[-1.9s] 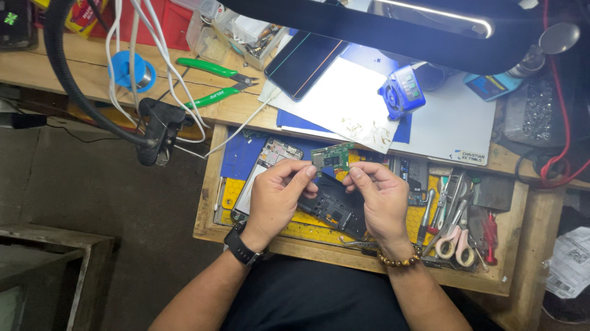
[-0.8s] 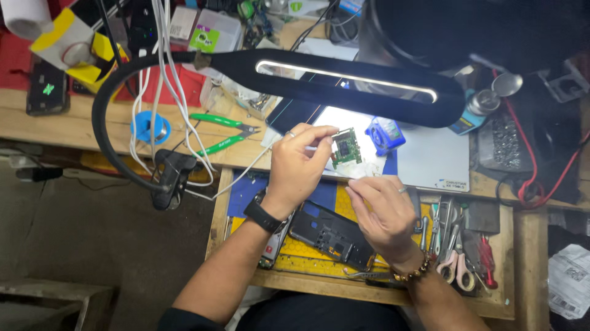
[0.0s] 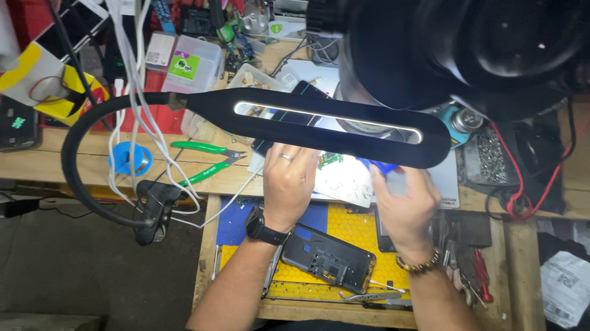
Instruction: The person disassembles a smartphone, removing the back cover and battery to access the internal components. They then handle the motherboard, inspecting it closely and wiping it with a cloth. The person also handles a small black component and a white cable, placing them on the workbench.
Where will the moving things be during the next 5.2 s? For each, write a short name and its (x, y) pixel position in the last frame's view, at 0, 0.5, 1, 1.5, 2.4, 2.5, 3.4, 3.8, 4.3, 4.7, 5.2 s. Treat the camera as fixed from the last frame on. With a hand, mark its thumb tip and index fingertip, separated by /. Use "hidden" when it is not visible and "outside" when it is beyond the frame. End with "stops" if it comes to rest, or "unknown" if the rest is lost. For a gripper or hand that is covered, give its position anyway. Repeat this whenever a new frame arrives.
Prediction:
small blue cooling fan: (381, 166) (431, 172) stops
left hand: (316, 154)/(319, 141) (317, 152)/(320, 144) (315, 154)/(317, 148) (323, 166)/(319, 151) (324, 170)/(319, 154) (324, 170)/(319, 155) (325, 171)/(319, 162) stops
right hand: (373, 168)/(390, 154) (419, 176)/(456, 161) (347, 164)/(352, 159) (349, 164)/(353, 159) stops

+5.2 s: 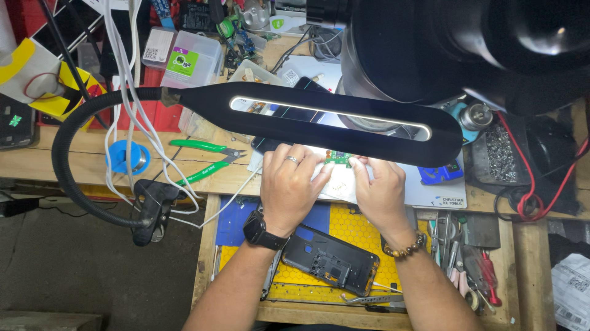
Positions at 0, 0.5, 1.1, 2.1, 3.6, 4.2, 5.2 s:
left hand: (328, 166)/(322, 161) (329, 166)/(321, 160) (328, 165)/(322, 156) (332, 166)/(327, 161) (328, 161)/(323, 155) (323, 158)/(324, 148) (321, 153)/(320, 149)
right hand: (355, 160)/(355, 156) (355, 160)/(356, 157) (353, 161)/(355, 158) (346, 157)/(353, 158) (352, 163)/(353, 161) (356, 159)/(355, 151) (368, 152)/(359, 156)

